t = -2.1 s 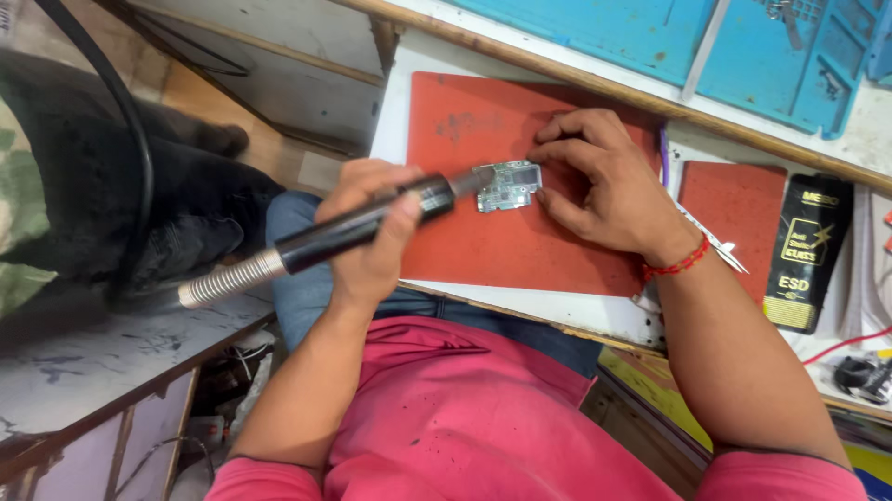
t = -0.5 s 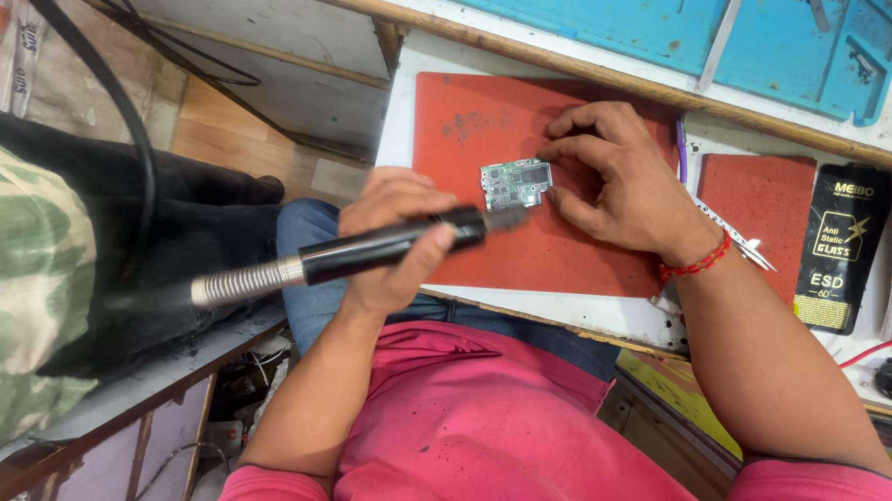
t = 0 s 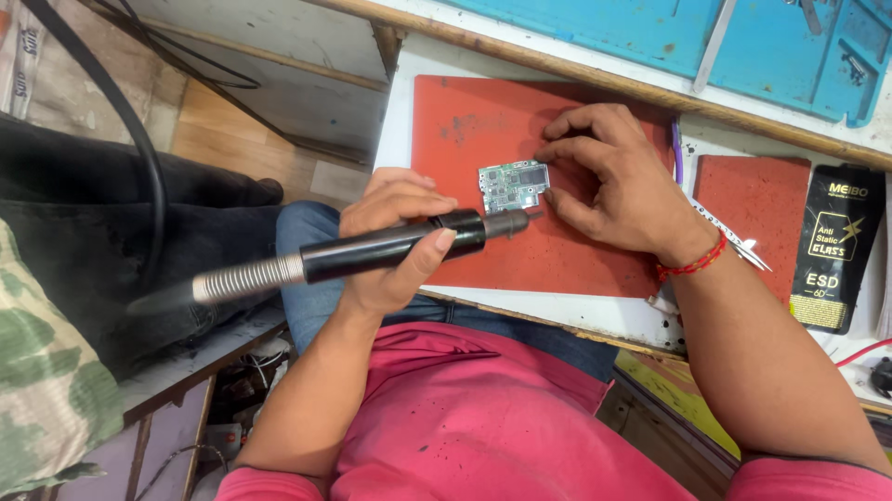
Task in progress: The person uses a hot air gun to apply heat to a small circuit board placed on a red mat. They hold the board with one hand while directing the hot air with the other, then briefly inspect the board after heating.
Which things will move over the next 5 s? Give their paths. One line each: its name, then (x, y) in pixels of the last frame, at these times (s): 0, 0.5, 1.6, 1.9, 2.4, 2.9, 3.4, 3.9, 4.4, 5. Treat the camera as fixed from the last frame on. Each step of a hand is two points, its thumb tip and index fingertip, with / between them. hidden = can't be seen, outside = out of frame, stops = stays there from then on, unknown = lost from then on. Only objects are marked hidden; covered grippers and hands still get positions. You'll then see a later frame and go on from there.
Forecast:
black hot air gun handpiece: (374, 252) (377, 245) (391, 242) (375, 238) (374, 233) (373, 236) (355, 222) (348, 233) (369, 245) (370, 236)
small green circuit board: (513, 185) (511, 190) (526, 175) (522, 173) (525, 175) (521, 177) (524, 178) (524, 177) (524, 167) (519, 185)
left hand: (453, 237)/(446, 209) (451, 220)/(442, 194) (461, 224)/(453, 196) (449, 222)/(442, 194) (445, 210)/(441, 190) (443, 212)/(437, 188) (417, 188)/(413, 168) (407, 193)/(405, 177) (447, 222)/(437, 194) (446, 204)/(433, 175)
right hand: (555, 198)/(544, 157) (557, 198)/(543, 163) (565, 188)/(556, 151) (564, 189)/(557, 150) (567, 190)/(550, 144) (564, 189)/(546, 146) (563, 190)/(548, 149) (562, 187)/(553, 146) (563, 178)/(557, 141) (558, 190)/(546, 149)

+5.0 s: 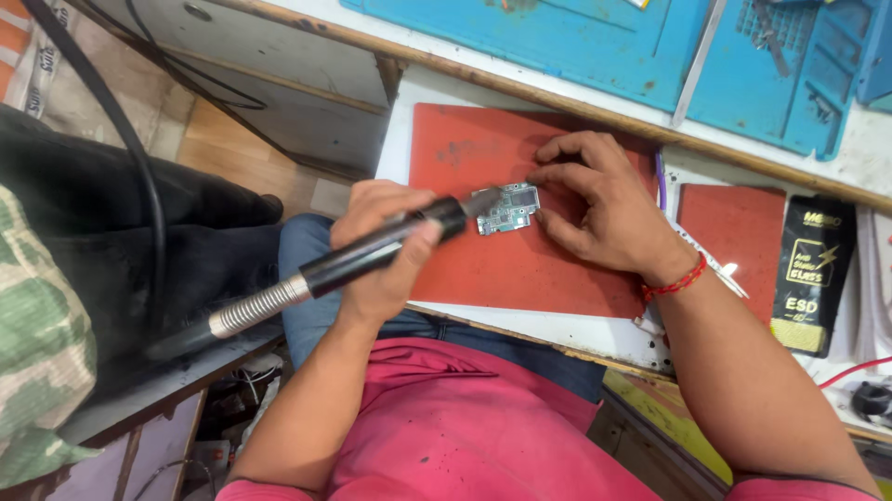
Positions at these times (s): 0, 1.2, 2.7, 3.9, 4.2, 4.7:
black hot air gun handpiece: (365, 255) (367, 262) (368, 259) (350, 241) (346, 247) (341, 242)
small green circuit board: (507, 207) (493, 197) (497, 197) (514, 189) (516, 186) (521, 189)
left hand: (437, 225)/(425, 199) (443, 245)/(432, 215) (443, 243)/(433, 214) (422, 220)/(414, 198) (417, 224)/(410, 201) (403, 208)/(398, 191)
right hand: (544, 212)/(532, 175) (538, 206)/(525, 174) (533, 206)/(523, 172) (549, 217)/(527, 165) (548, 210)/(534, 159) (589, 202)/(565, 111)

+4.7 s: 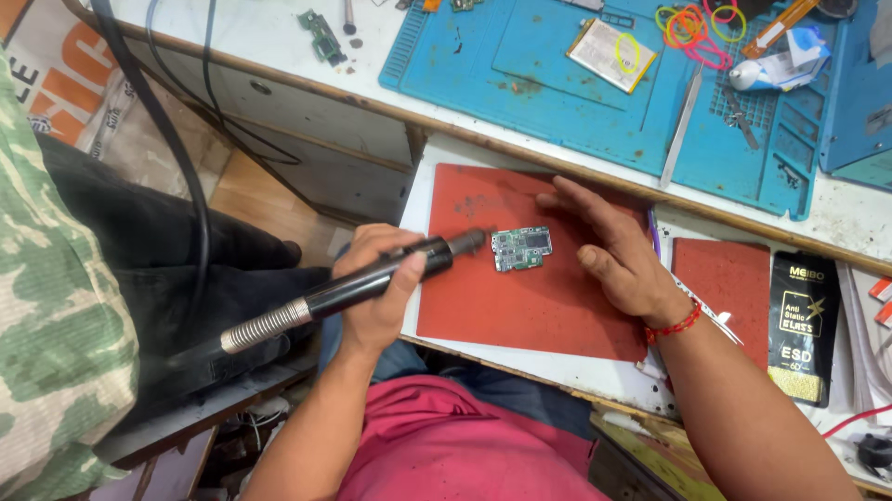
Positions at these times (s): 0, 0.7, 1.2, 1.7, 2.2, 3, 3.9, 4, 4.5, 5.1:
black hot air gun handpiece: (365, 285) (370, 280) (389, 299) (374, 287) (377, 291) (388, 286) (376, 283) (379, 284) (382, 287) (372, 278)
small green circuit board: (521, 248) (521, 248) (532, 254) (523, 244) (513, 242) (510, 234) (505, 235) (504, 232) (501, 231) (498, 237)
left hand: (420, 258)/(416, 244) (438, 263)/(436, 247) (451, 279)/(445, 260) (434, 258)/(426, 240) (445, 273)/(433, 244) (455, 272)/(443, 241) (442, 264)/(432, 239) (448, 277)/(440, 248) (453, 286)/(444, 252) (442, 268)/(434, 242)
right hand: (582, 257)/(562, 181) (599, 267)/(560, 163) (548, 270)/(534, 222) (543, 260)/(535, 214) (546, 255)/(535, 220) (543, 250)/(536, 216) (540, 251)/(533, 217) stops

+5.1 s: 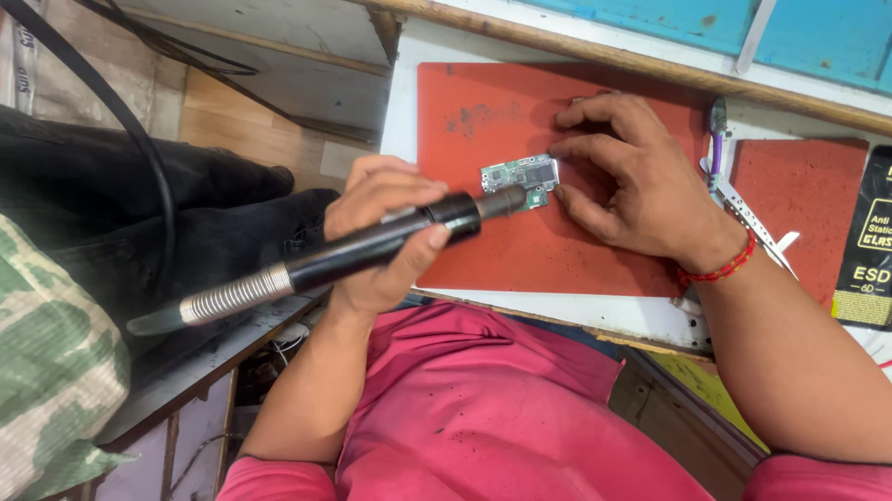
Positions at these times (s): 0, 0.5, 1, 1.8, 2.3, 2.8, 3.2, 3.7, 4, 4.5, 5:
black hot air gun handpiece: (365, 250) (356, 260) (356, 258) (355, 259) (377, 261) (379, 262) (355, 251) (373, 265) (350, 246) (341, 251) (352, 248)
left hand: (452, 231)/(439, 196) (437, 234)/(425, 201) (432, 223)/(419, 194) (438, 230)/(423, 197) (463, 248)/(445, 202) (457, 245)/(443, 209) (436, 214)/(421, 188) (455, 248)/(443, 216) (421, 203)/(408, 175) (416, 212)/(404, 184) (423, 211)/(409, 185)
right hand: (565, 194)/(555, 151) (560, 198)/(549, 138) (557, 197)/(556, 142) (575, 176)/(566, 130) (563, 200)/(548, 151) (563, 190)/(552, 147) (560, 194)/(551, 150) (560, 195)/(551, 152) (565, 194)/(554, 152) (567, 179)/(562, 137) (556, 196)/(551, 141)

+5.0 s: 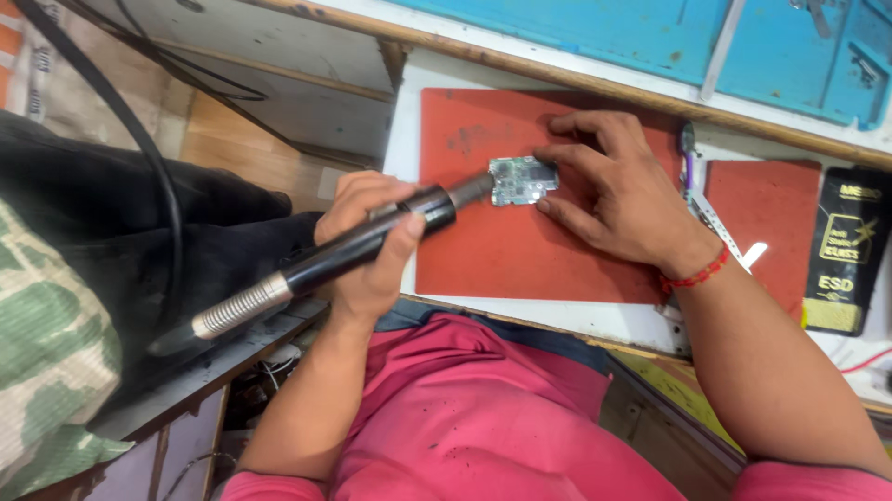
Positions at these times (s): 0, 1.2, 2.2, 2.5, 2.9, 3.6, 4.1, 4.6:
black hot air gun handpiece: (353, 250) (372, 259) (387, 261) (387, 265) (395, 266) (374, 258) stops
small green circuit board: (523, 180) (525, 201) stops
left hand: (421, 217)/(408, 193) (445, 244)/(443, 221) (453, 241)/(441, 212) (459, 246)/(449, 226) (465, 259)/(454, 228) (437, 230)/(430, 209) (428, 223)/(421, 208) (432, 221)/(424, 195)
right hand: (546, 206)/(540, 155) (563, 209)/(558, 165) (569, 210)/(558, 167) (568, 210)/(557, 169) stops

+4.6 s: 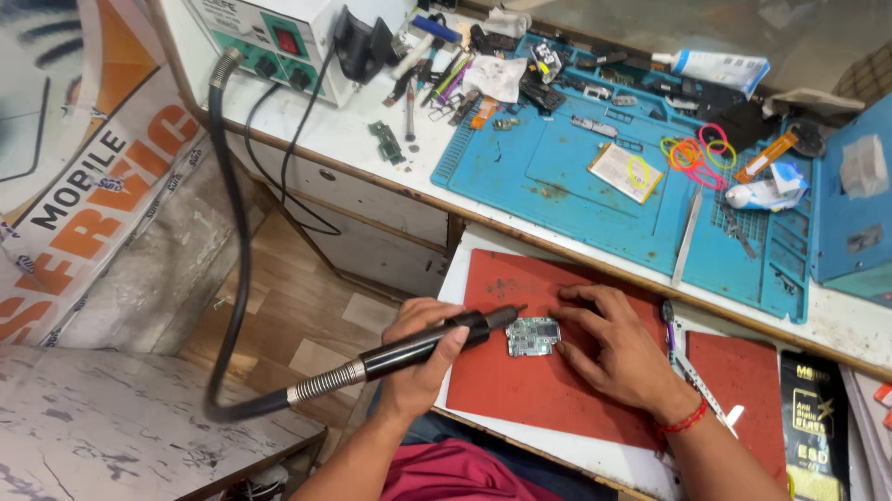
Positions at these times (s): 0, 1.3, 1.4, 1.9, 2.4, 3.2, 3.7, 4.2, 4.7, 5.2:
black hot air gun handpiece: (411, 351) (413, 356) (403, 353) (401, 350) (401, 343) (386, 340) (396, 347) (385, 349) (400, 354) (403, 358)
left hand: (464, 332)/(458, 313) (471, 351)/(464, 327) (458, 336)/(453, 320) (459, 330)/(455, 316) (456, 328)/(453, 309) (436, 325)/(443, 311) (454, 331)/(447, 312) (440, 331)/(436, 311) (460, 346)/(453, 318) (464, 352)/(459, 324)

